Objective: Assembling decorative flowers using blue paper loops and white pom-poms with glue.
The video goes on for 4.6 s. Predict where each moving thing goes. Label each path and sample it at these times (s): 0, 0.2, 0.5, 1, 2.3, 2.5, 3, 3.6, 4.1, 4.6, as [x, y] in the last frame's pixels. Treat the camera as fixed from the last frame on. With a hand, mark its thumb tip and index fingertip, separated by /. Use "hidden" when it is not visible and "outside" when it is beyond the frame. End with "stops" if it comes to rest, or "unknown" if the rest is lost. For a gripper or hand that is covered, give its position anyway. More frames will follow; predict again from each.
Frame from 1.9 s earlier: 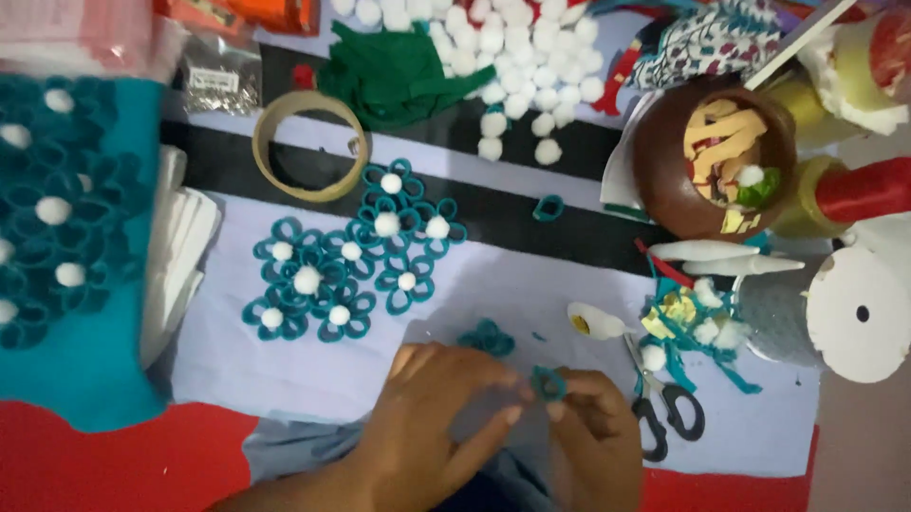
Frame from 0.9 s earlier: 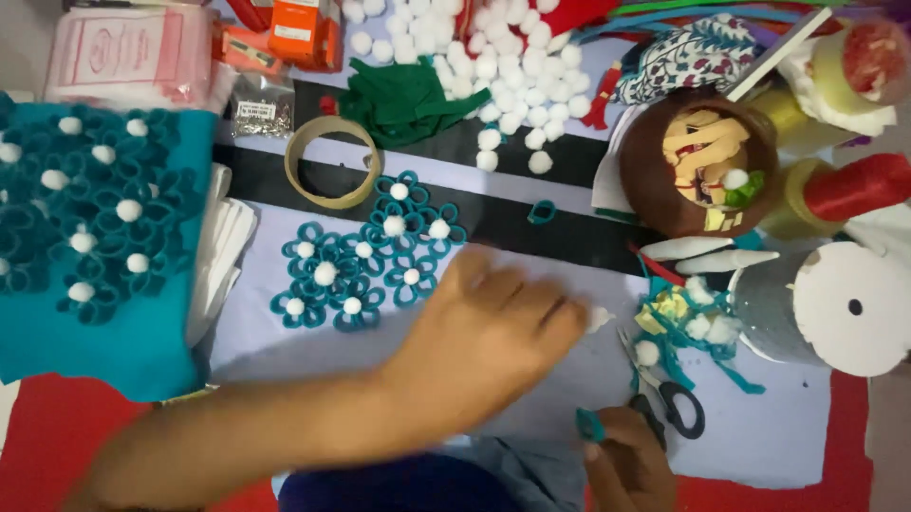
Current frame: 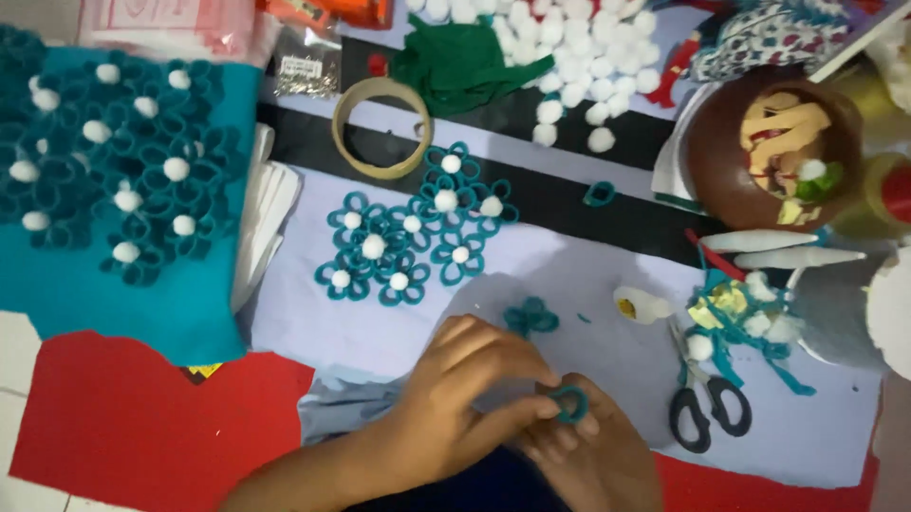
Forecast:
single teal petal loop: [569, 404] [561, 397] [561, 393] [558, 389] [537, 325] stops
teal loop flower without pom-pom: [531, 317] [531, 317] [531, 317] [531, 317] [538, 315] [534, 309] [534, 311] [533, 313] [557, 331] [512, 288]
small glue bottle with yellow label: [642, 304] [642, 304] [642, 304] [642, 304] [642, 304] [642, 304] [642, 304] [636, 292] [648, 368] [652, 358]
left hand: [553, 411]/[546, 380] [541, 389]/[535, 382] [542, 393]/[538, 380] [542, 390]/[538, 379] [511, 336]/[521, 319] [517, 335]/[517, 316] [523, 342]/[516, 313] [510, 338]/[515, 323] [526, 361]/[521, 348] [490, 317]/[494, 297]
right hand: [560, 412]/[561, 416] [582, 395]/[582, 414] [577, 392]/[581, 409] [555, 431]/[563, 413] [540, 365]/[553, 344] [545, 376]/[566, 350] [581, 376]/[598, 365] [634, 308]/[662, 305] [682, 381]/[663, 362] [691, 364]/[656, 352]

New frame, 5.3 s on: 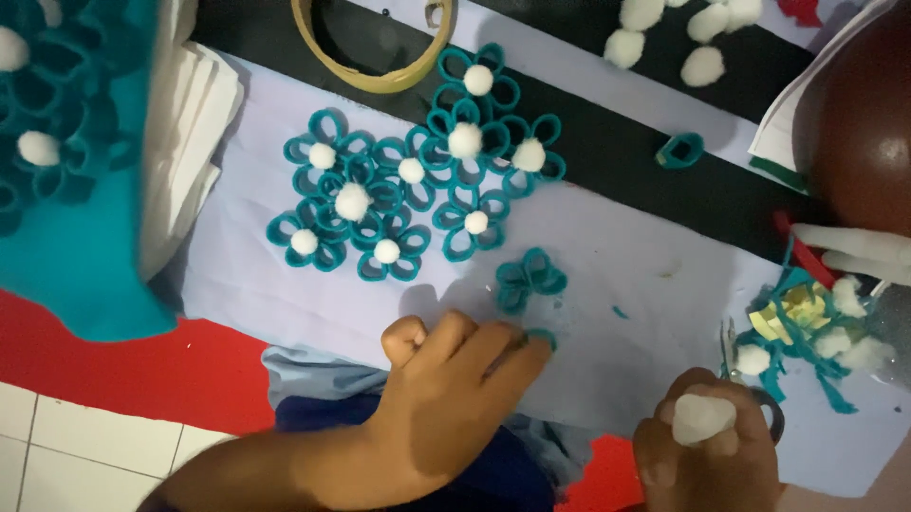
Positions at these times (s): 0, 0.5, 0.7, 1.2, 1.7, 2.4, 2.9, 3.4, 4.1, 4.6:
single teal petal loop: [541, 340] [575, 381] [610, 395] [629, 406] [628, 413] [632, 415] [632, 412] [627, 414] [622, 406] [641, 430]
small glue bottle with yellow label: [703, 418] [718, 416] [781, 436] [779, 471] [781, 475] [782, 477] [785, 479] [785, 488] [815, 501] [761, 498]
left hand: [518, 362]/[549, 341] [580, 411]/[577, 388] [585, 414]/[598, 406] [602, 430]/[608, 409] [600, 436]/[610, 415] [607, 440]/[614, 418] [603, 436]/[610, 415] [595, 439]/[606, 419] [586, 412]/[598, 419] [599, 427]/[605, 439]
right hand: [720, 441]/[699, 389] [741, 424]/[700, 391] [810, 456]/[771, 413] [813, 491]/[779, 448] [822, 493]/[785, 447] [814, 483]/[792, 447] [804, 489]/[796, 447] [761, 492]/[791, 451] [816, 492]/[822, 459] outside/[712, 468]

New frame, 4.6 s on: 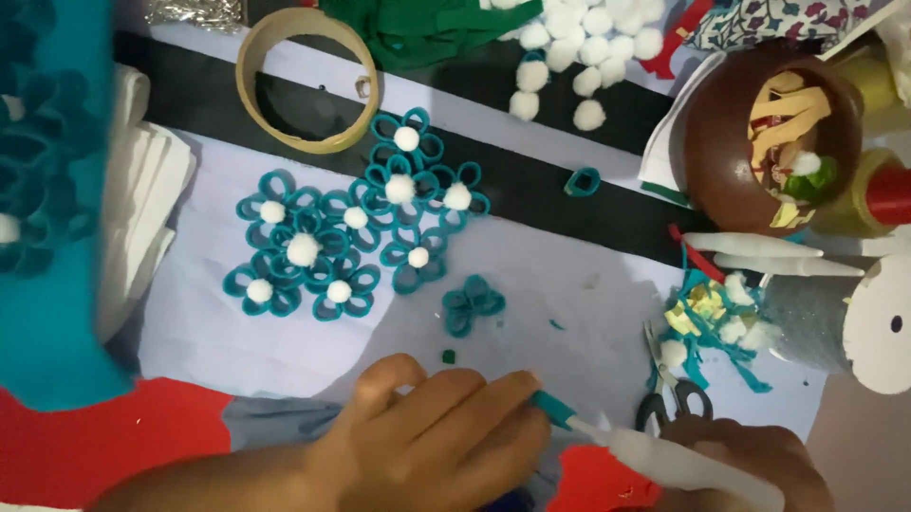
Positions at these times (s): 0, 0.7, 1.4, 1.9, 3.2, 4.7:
single teal petal loop: [554, 408] [549, 407] [498, 389] [484, 387] [522, 390] [532, 394]
teal loop flower without pom-pom: [471, 304] [471, 304] [471, 304] [471, 304] [471, 304] [523, 369]
small glue bottle with yellow label: [686, 468] [685, 469] [627, 406] [639, 403] [605, 351] [605, 351]
left hand: [521, 412]/[525, 421] [525, 413]/[520, 421] [483, 423]/[495, 400] [461, 417]/[484, 392] [496, 425]/[507, 400] [494, 412]/[502, 402]
right hand: [653, 501]/[653, 456] [669, 501]/[670, 448] [648, 422]/[617, 384] [608, 420]/[617, 387] [532, 412]/[531, 391] [549, 414]/[548, 398]

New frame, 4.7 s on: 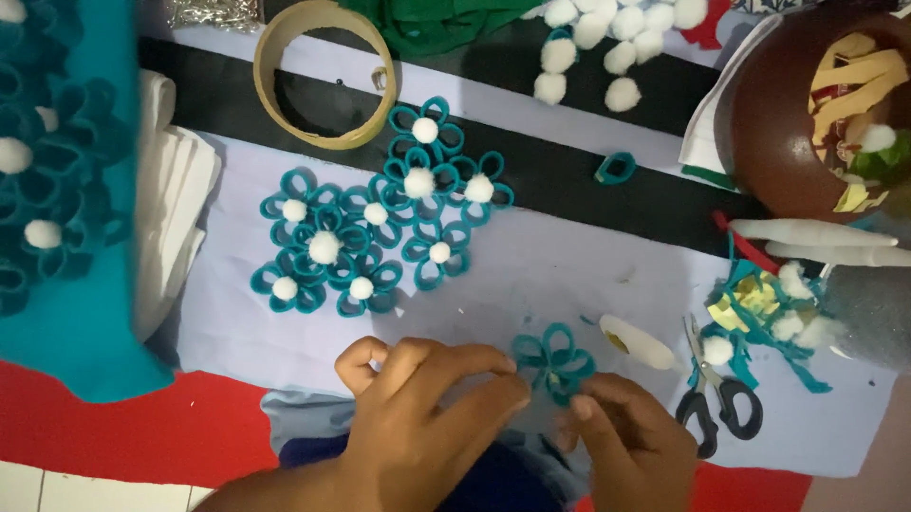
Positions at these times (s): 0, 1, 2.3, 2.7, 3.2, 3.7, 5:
teal loop flower without pom-pom: [552, 361] [553, 357] [542, 362] [536, 361] [538, 361] [526, 359] [539, 367]
left hand: [516, 407]/[524, 397] [520, 407]/[530, 404] [520, 411]/[510, 371] [526, 398]/[519, 355] [501, 393]/[503, 361] [492, 374]/[504, 341] [510, 406]/[523, 351]
right hand: [581, 408]/[580, 391] [566, 383]/[565, 369] [560, 420]/[576, 394] [543, 401]/[554, 375] [534, 399]/[545, 374] [527, 389]/[538, 365] [559, 407]/[569, 383]

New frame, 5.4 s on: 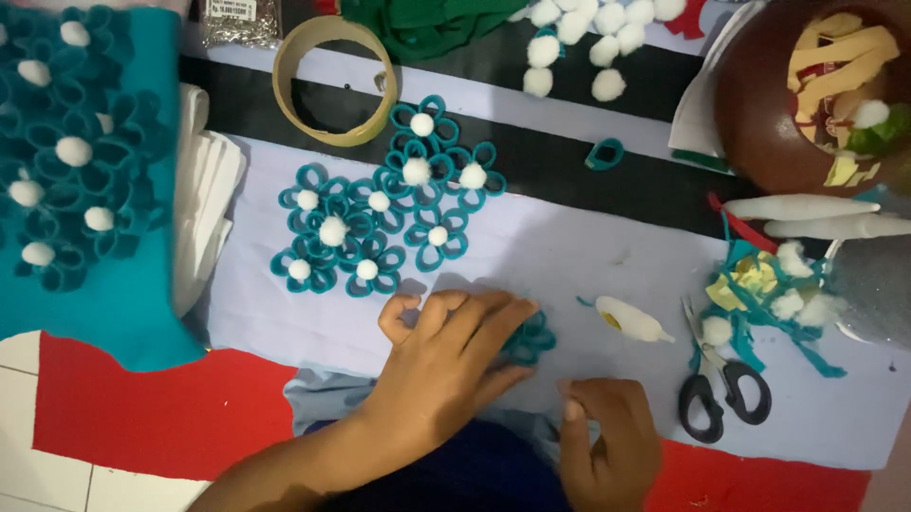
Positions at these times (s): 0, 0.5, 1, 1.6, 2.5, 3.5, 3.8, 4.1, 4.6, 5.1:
teal loop flower without pom-pom: [527, 337] [522, 337] [520, 357] [467, 302] [470, 297] [469, 291] [470, 291] [468, 288] stops
left hand: [526, 375]/[532, 303] [497, 382]/[499, 358] [481, 391]/[491, 376] [442, 349]/[437, 339] [448, 344]/[440, 333] [448, 341]/[442, 330] [447, 340]/[441, 330] [447, 339]/[440, 328] [445, 338]/[438, 327] [439, 342]/[433, 329]
right hand: [567, 405]/[566, 392] [566, 397]/[565, 382] [565, 394]/[563, 384] [567, 368]/[570, 366] [558, 365]/[563, 363] [556, 362]/[561, 359] stops

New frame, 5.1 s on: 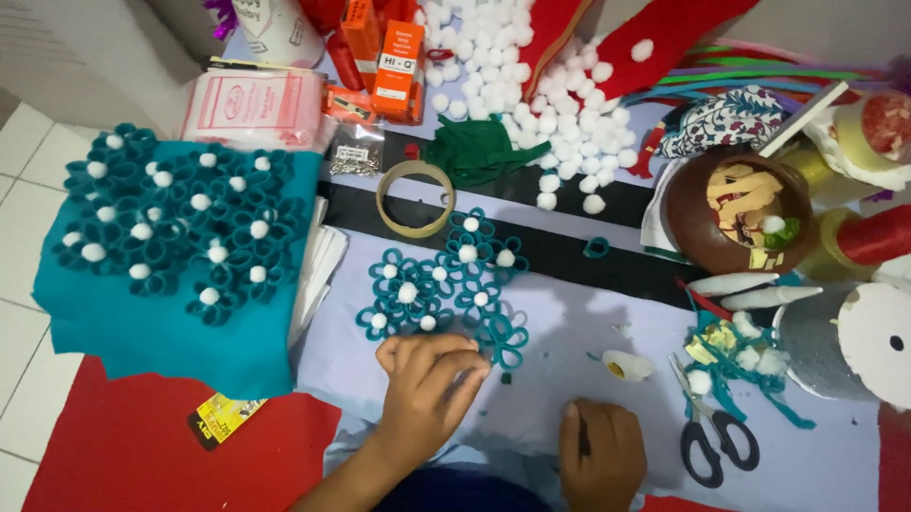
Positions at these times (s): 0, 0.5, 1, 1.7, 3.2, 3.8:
teal loop flower without pom-pom: [501, 340] [397, 257] [409, 253] [407, 269] [556, 369] [556, 369]
left hand: [486, 374]/[483, 361] [384, 289]/[379, 275] [388, 268]/[386, 254] [388, 291]/[388, 275] [485, 377]/[483, 358] [482, 371]/[479, 354]
right hand: [570, 414]/[573, 412] [568, 412]/[572, 409] [567, 410]/[569, 410] [569, 415]/[568, 418] [695, 339]/[752, 304] [746, 404]/[752, 396]

